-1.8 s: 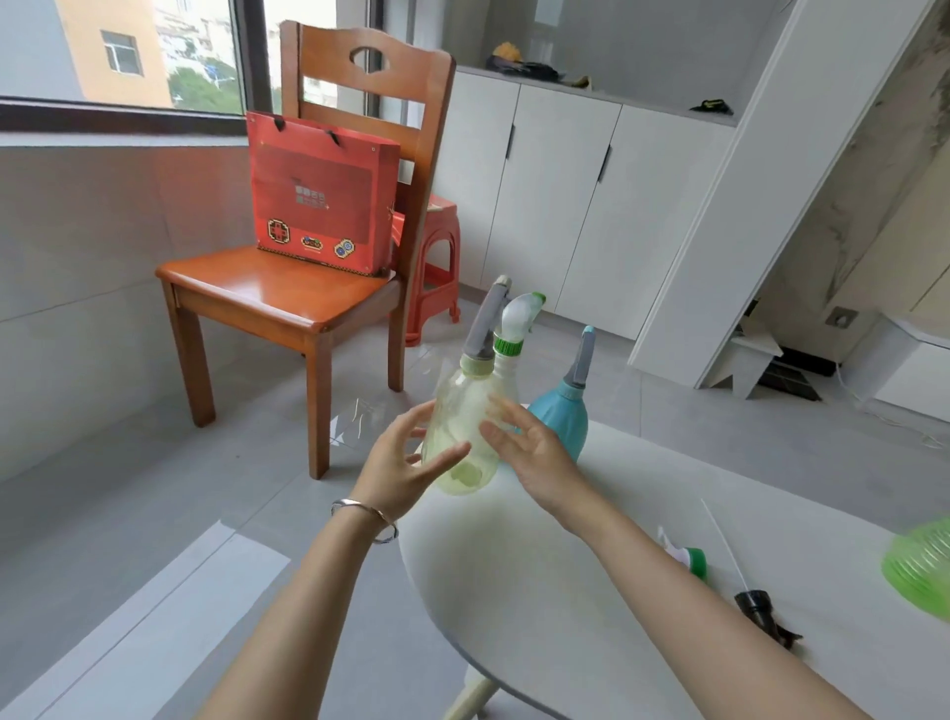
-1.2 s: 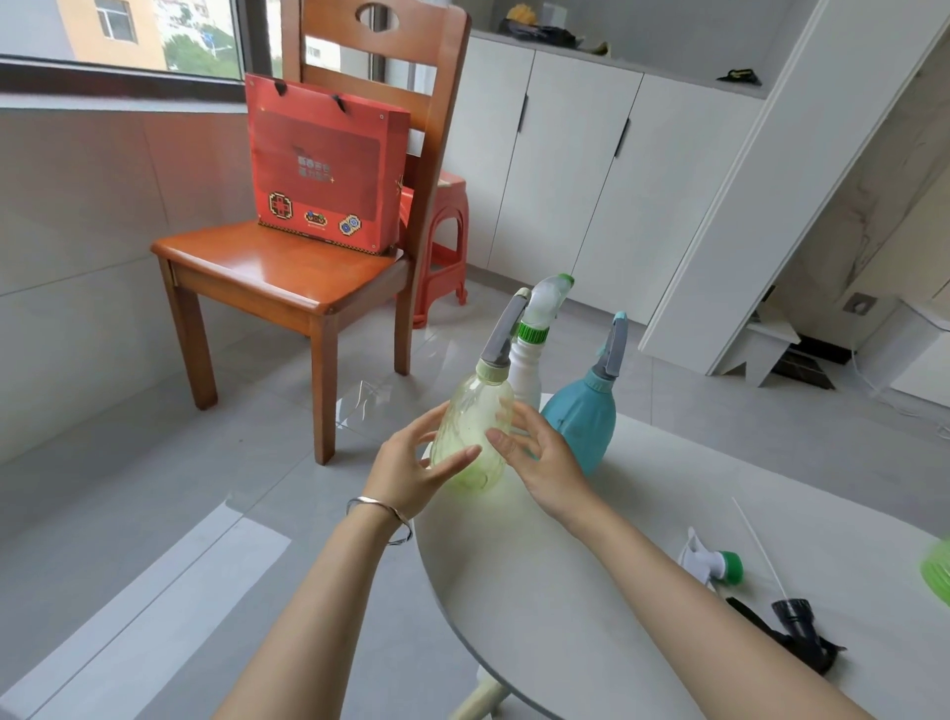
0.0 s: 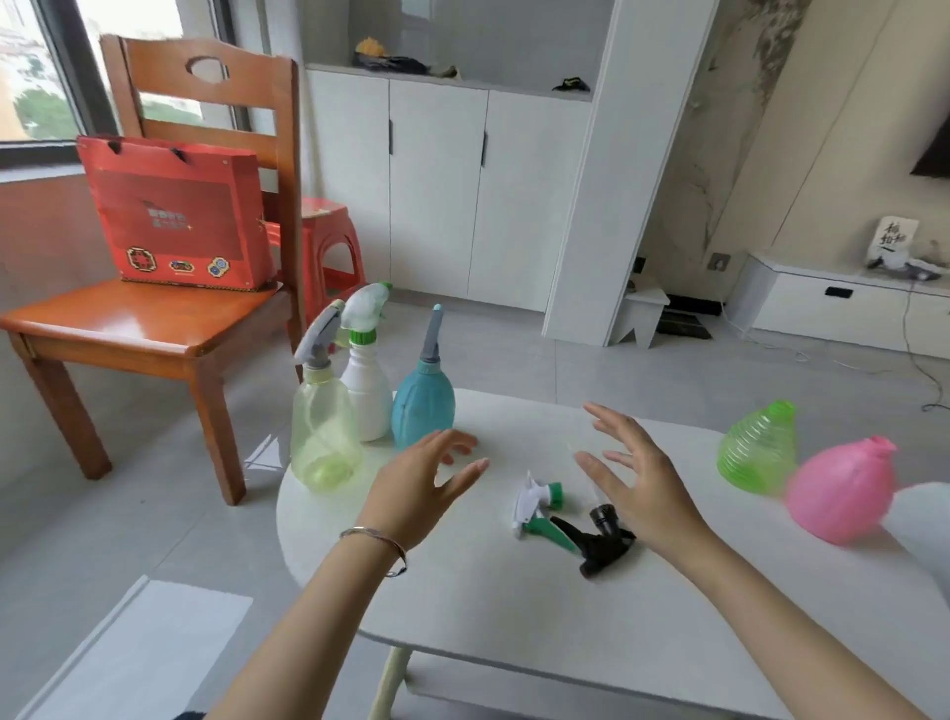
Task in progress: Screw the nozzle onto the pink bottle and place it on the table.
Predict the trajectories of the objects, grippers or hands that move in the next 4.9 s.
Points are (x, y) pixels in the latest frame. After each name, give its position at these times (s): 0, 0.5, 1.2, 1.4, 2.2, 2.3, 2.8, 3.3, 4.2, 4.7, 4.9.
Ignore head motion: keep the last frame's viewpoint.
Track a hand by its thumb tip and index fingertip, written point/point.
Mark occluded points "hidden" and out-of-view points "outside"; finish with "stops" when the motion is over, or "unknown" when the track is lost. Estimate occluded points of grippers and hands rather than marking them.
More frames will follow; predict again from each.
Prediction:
pink bottle: (842, 491) (842, 491) (839, 494) (833, 506) (580, 446) (553, 447) (543, 451) (535, 453) (535, 462) (559, 477) (568, 470)
black spray nozzle: (600, 543) (600, 543) (600, 543) (600, 543) (600, 543) (600, 543) (601, 544) (690, 451) (693, 447) (661, 457) (664, 443)
left hand: (484, 459)/(476, 444) (725, 463)/(694, 403) (830, 502)/(796, 481) (815, 524)/(781, 484) (587, 486)/(551, 409) (560, 488)/(528, 413) (549, 489)/(520, 417) (540, 487)/(511, 420) (540, 503)/(510, 428) (543, 451)/(528, 445) (562, 472)/(529, 438)
right hand: (575, 451)/(579, 404) (840, 476)/(879, 431) (834, 498)/(854, 476) (829, 505)/(845, 485) (655, 499)/(647, 464) (633, 528)/(631, 479) (597, 578)/(584, 529) (719, 429)/(680, 436) (689, 441)/(664, 453) (627, 487)/(624, 463) (639, 468)/(626, 457)

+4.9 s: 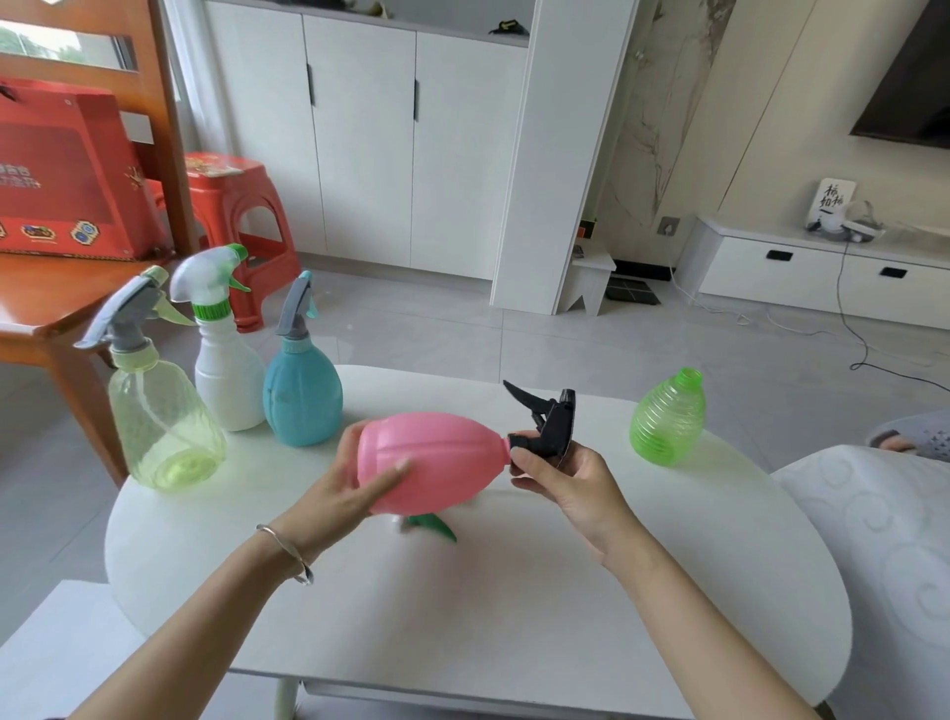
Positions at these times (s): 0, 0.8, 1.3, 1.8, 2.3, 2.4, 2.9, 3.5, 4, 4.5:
pink bottle: (432, 462) (442, 472) (449, 458) (438, 465) (408, 445) (393, 443) (265, 431) (237, 466) (247, 461) (246, 460)
black spray nozzle: (548, 425) (543, 415) (548, 409) (542, 408) (518, 382) (500, 369) (361, 319) (254, 368) stops
left hand: (414, 466)/(404, 424) (399, 432)/(437, 441) (425, 456)/(410, 410) (420, 452)/(418, 430) (390, 447)/(382, 406) (367, 438)/(378, 411) (186, 410)/(249, 401) (146, 411)/(94, 383) (174, 424)/(127, 390) (177, 428)/(124, 400)
right hand: (514, 455)/(506, 442) (518, 439)/(504, 434) (526, 431)/(513, 425) (512, 441)/(505, 429) (485, 413)/(482, 404) (458, 410)/(456, 393) (233, 476)/(291, 373) (205, 495)/(257, 406) (220, 491)/(272, 409) (219, 492)/(275, 400)

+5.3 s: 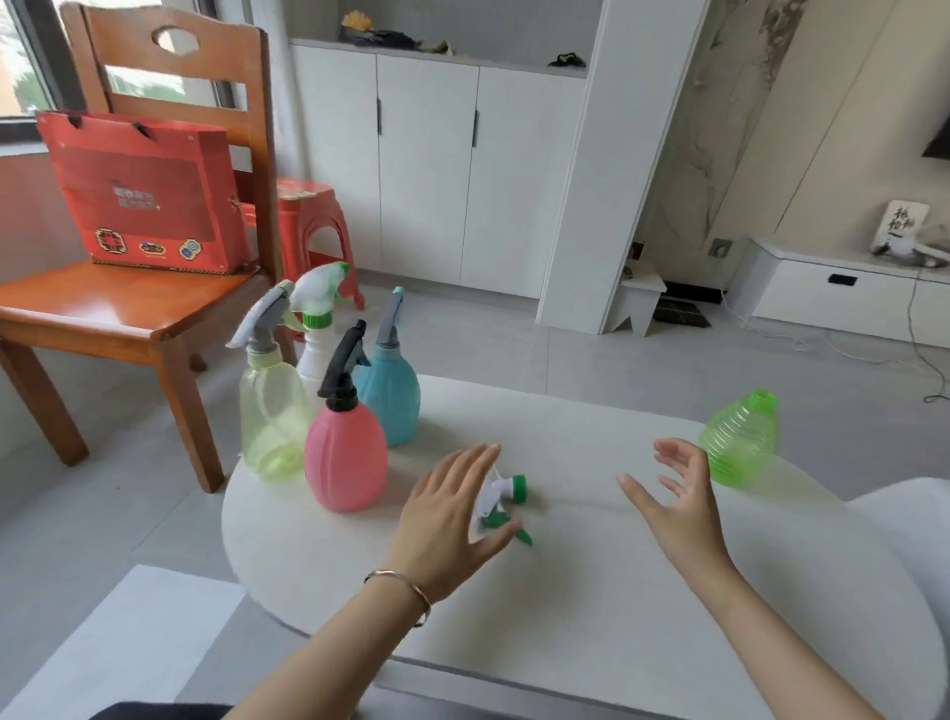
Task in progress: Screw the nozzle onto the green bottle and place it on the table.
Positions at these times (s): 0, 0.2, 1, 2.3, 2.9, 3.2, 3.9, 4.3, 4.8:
green ribbed bottle: (739, 439) (739, 439) (742, 431) (462, 424) (480, 431) (485, 445) (520, 460) (536, 459) (541, 447)
white and green spray nozzle: (500, 503) (500, 503) (500, 503) (500, 501) (630, 380) (699, 375) (605, 384) (617, 377) (625, 385)
left hand: (522, 517)/(498, 441) (599, 492)/(571, 426) (730, 427)/(715, 407) (481, 460)/(452, 395) (499, 470)/(473, 402) (500, 485)/(476, 418) (526, 488)/(519, 424) (520, 439)/(540, 444) (504, 408)/(524, 404)
right hand: (616, 480)/(653, 444) (711, 467)/(759, 441) (734, 441)/(763, 414) (512, 488)/(511, 467) (620, 409)/(624, 399) (667, 391)/(669, 387) (585, 406)/(568, 392) (592, 405)/(571, 391) (594, 411)/(583, 396)

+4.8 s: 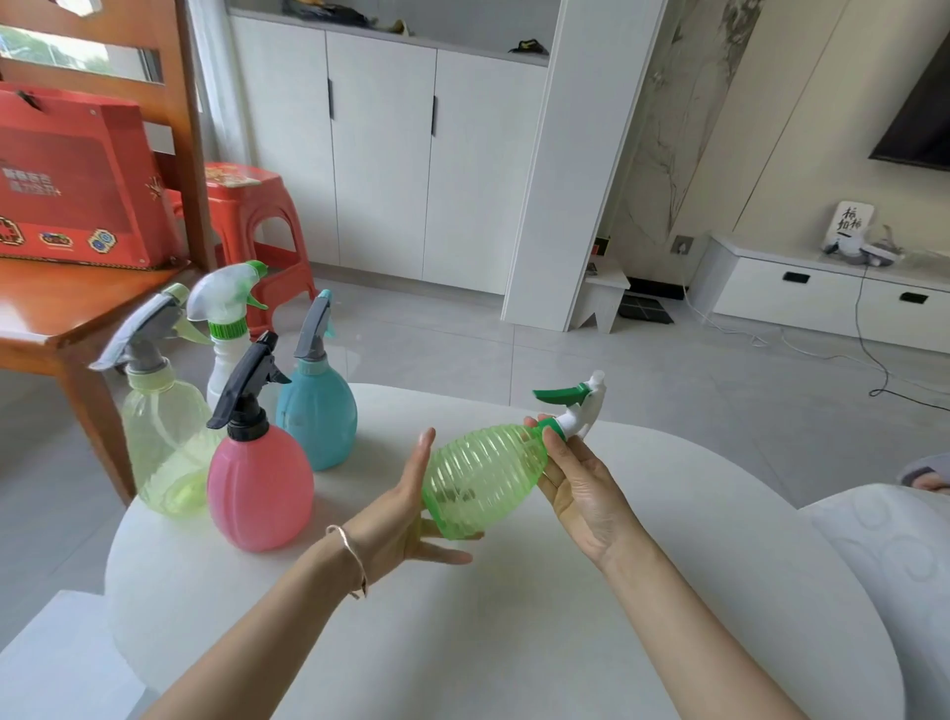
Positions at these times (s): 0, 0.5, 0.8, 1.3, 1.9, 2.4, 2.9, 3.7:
green ribbed bottle: (484, 477) (487, 462) (484, 466) (492, 478) (496, 516) (488, 503) (414, 458) (115, 558)
white and green spray nozzle: (577, 405) (590, 418) (596, 434) (595, 417) (549, 410) (549, 410) (468, 308) (105, 425)
left hand: (440, 434)/(466, 426) (486, 497)/(457, 419) (469, 463)/(460, 422) (456, 441)/(489, 468) (485, 476)/(507, 501) (506, 502)/(494, 493) (423, 471)/(406, 411) (104, 591)/(111, 499)
right hand: (544, 434)/(532, 416) (554, 428)/(537, 417) (551, 431)/(539, 421) (556, 424)/(541, 412) (526, 427)/(504, 421) (524, 427)/(509, 422) (446, 456)/(436, 413) (132, 566)/(179, 502)

